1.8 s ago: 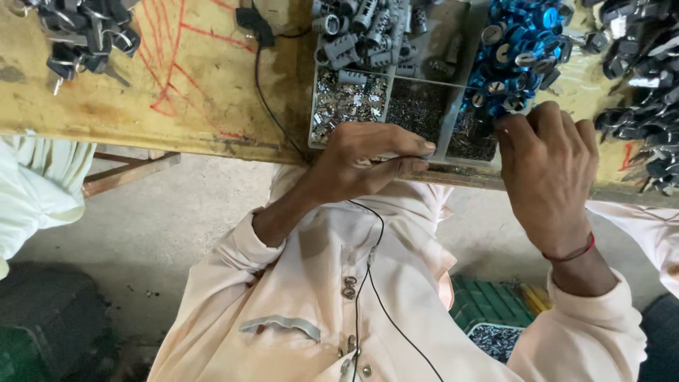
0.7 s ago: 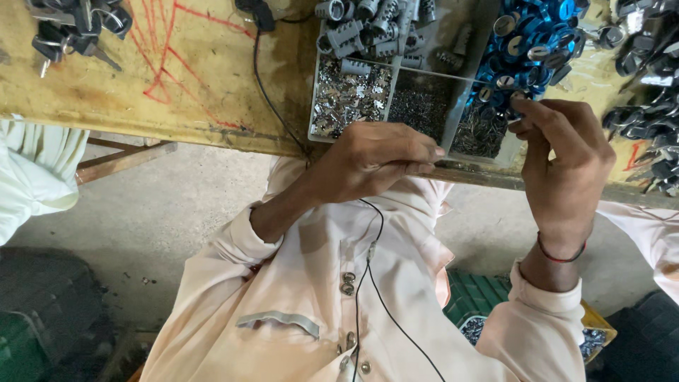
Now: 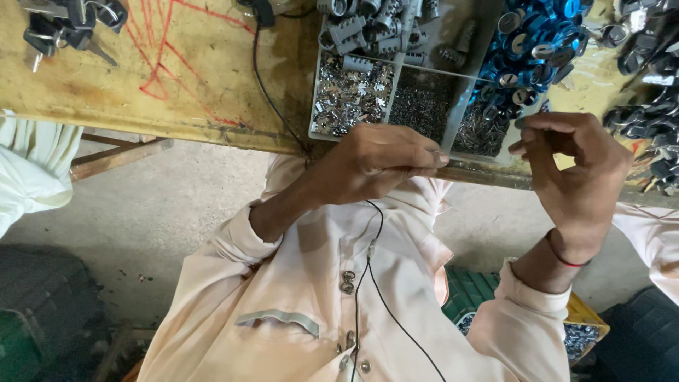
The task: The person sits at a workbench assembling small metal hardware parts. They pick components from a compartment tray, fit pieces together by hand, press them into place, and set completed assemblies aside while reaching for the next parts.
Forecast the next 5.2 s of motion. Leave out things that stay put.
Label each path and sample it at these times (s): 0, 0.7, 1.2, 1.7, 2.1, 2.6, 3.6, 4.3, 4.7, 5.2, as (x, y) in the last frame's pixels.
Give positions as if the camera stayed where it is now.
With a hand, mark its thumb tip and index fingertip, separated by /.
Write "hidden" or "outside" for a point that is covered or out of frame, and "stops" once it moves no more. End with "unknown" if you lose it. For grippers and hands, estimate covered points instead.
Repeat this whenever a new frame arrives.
grey lock cylinder: hidden (440, 166) (429, 158) (417, 149) (428, 162) (440, 181) hidden hidden hidden hidden
blue lock cap: (520, 123) (452, 165) (443, 157) (431, 148) (442, 161) (452, 180) hidden hidden hidden hidden
black-headed keys with a lock cylinder: (545, 107) (545, 107) (545, 107) (548, 131) (610, 156) (507, 178) hidden hidden hidden hidden
left hand: (424, 171)/(430, 166) (433, 183)/(432, 177) (445, 189)/(463, 165) (425, 153)/(436, 130) (429, 169)/(446, 145) (435, 186)/(452, 158) (344, 147)/(344, 137) (361, 131)/(352, 122) (366, 133)/(370, 109) (386, 139)/(391, 120)
right hand: (530, 130)/(533, 121) (463, 161)/(459, 156) (460, 171)/(486, 158) (537, 154)/(558, 139) (597, 157)/(633, 143) (483, 183)/(541, 191) (422, 154)/(435, 138) (413, 129)/(425, 121) (427, 113)/(429, 102) (425, 141)/(425, 136)

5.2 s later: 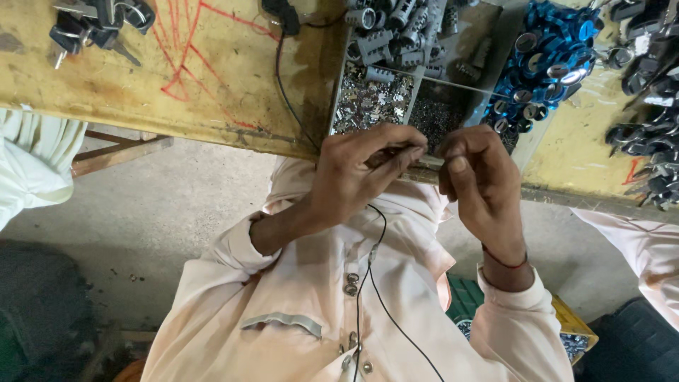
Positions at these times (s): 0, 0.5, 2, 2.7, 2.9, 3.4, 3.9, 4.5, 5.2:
tiny metal shutter plate: (421, 152) (448, 160) (448, 173) (450, 180) (447, 186) (455, 180) (452, 171) (456, 169) (465, 173)
left hand: (415, 153)/(421, 136) (433, 164)/(443, 151) (435, 172)/(443, 170) (439, 185)/(445, 183) (437, 191)/(441, 188) (445, 183)/(452, 175) (443, 173)/(449, 162) (448, 173)/(448, 161) (455, 177)/(461, 163)
right hand: (452, 156)/(452, 151) (457, 161)/(457, 160) (452, 172)/(475, 158) (453, 182)/(468, 161) (452, 186)/(465, 164) (462, 177)/(473, 159) (491, 156)/(499, 156) (514, 150)/(517, 146) (464, 178)/(475, 173)

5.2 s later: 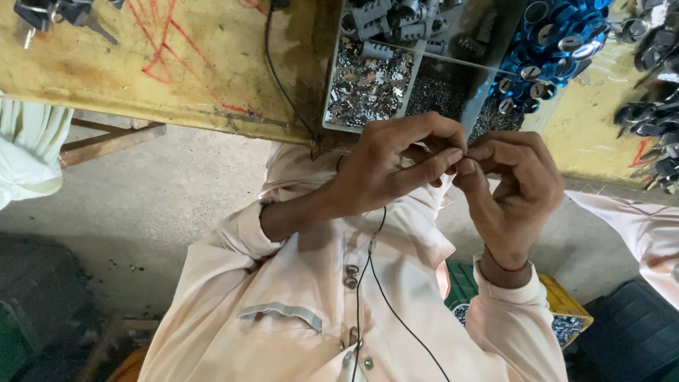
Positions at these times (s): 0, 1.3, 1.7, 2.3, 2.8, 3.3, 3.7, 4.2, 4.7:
tiny metal shutter plate: (465, 154) (432, 160) (428, 154) (440, 161) hidden hidden hidden hidden hidden
grey lock cylinder: hidden hidden hidden (453, 157) (452, 165) (477, 172) (454, 156) stops
left hand: (454, 158)/(460, 143) (423, 160)/(425, 157) (415, 157)/(423, 151) (431, 165)/(428, 161) (443, 170)/(433, 165) (471, 181)/(478, 156) (455, 165)/(460, 146) stops
right hand: (463, 160)/(475, 154) (490, 51)/(483, 36) (484, 43)/(476, 5) (457, 154)/(457, 141) (473, 169)/(456, 153) (466, 176)/(487, 149) (503, 122)/(515, 122) (507, 117)/(518, 117) (530, 115)/(535, 113)

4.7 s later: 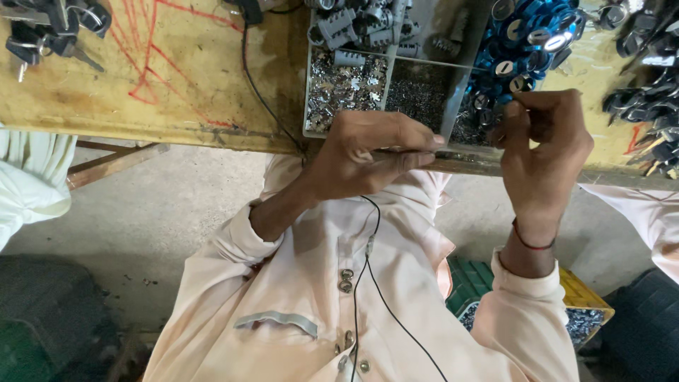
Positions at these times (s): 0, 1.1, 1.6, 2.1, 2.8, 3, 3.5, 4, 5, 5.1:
grey lock cylinder: (426, 152) (451, 154) (427, 141) (427, 139) (445, 157) (441, 171) (568, 129) (578, 66) stops
blue lock cap: hidden hidden (441, 144) (441, 144) (454, 158) (453, 173) (584, 138) (564, 73) stops
pair of black-headed keys: hidden hidden hidden (647, 90) (481, 158) (470, 169) (592, 151) (546, 97) stops
left hand: (427, 160)/(434, 148) (433, 194)/(461, 174) (435, 156)/(447, 130) (438, 153)/(451, 128) (443, 165)/(468, 143) (450, 186)/(463, 160) (464, 179)/(473, 121) (374, 125)/(371, 120) (354, 117)/(363, 101) (355, 117)/(364, 100)
right hand: (506, 107)/(512, 105) (450, 192)/(463, 142) (617, 73)/(650, 59) (678, 89)/(676, 74) (500, 159)/(500, 132) (497, 181)/(497, 127) (566, 146)/(600, 99) (428, 131)/(439, 124) (410, 119)/(420, 108) (409, 115)/(419, 106)

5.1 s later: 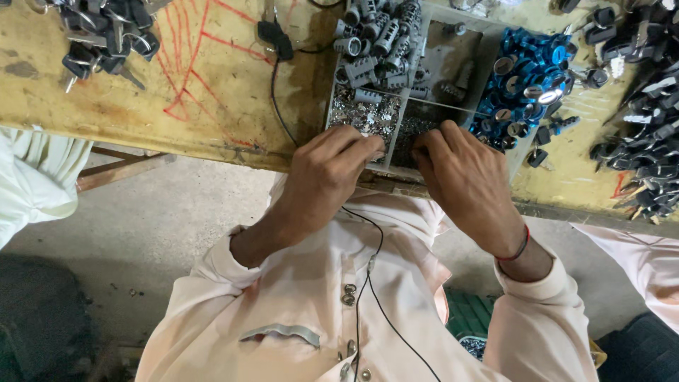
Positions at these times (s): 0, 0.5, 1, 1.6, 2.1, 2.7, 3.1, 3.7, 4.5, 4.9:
tiny metal shutter plate: hidden (408, 166) (436, 170) (441, 172) (435, 166) (444, 178) (443, 180) (439, 178) (421, 190) (417, 187)
left hand: (368, 155)/(377, 142) (402, 167)/(402, 154) (426, 172)/(434, 159) (429, 181)/(432, 173) (426, 170)/(427, 160) (436, 184)/(438, 171) (429, 182)/(438, 174) (425, 180)/(430, 171) (412, 198)/(421, 189) (410, 192)/(420, 185)
right hand: (416, 156)/(425, 149) (436, 155)/(434, 145) (445, 170)/(432, 171) (444, 172)/(448, 154) (484, 168)/(495, 168) (491, 176)/(491, 174) (453, 180)/(456, 179) (448, 178)/(447, 177) (426, 191)/(432, 186) (421, 189)/(431, 182)

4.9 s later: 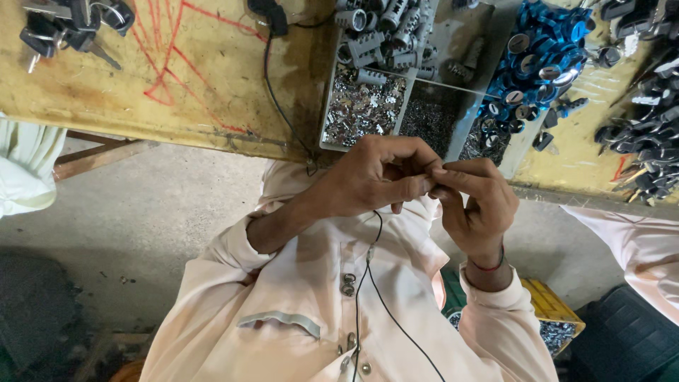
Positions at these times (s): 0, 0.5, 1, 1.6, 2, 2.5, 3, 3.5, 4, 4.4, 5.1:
tiny metal shutter plate: (433, 177) (435, 175) (421, 184) (427, 184) (428, 185) (418, 179) (441, 189) hidden hidden hidden hidden
grey lock cylinder: hidden hidden hidden hidden hidden (446, 164) (447, 180) (447, 185) (453, 192) (456, 197) (421, 178)
left hand: (428, 184)/(436, 176) (426, 176)/(431, 171) (412, 185)/(417, 181) (419, 187)/(425, 181) (419, 189)/(424, 182) (408, 179)/(417, 175) (431, 189)/(431, 184) (440, 196)/(430, 190) (448, 201)/(436, 195) (459, 219)/(463, 195) (439, 189)/(446, 174)
right hand: (434, 179)/(446, 172) (448, 183)/(461, 168) (512, 98)/(505, 80) (481, 52)/(471, 36) (500, 47)/(490, 39) (444, 170)/(440, 150) (445, 187)/(450, 168) (454, 185)/(466, 172) (466, 189)/(470, 187) (459, 205)/(478, 193) (508, 163)/(517, 156)

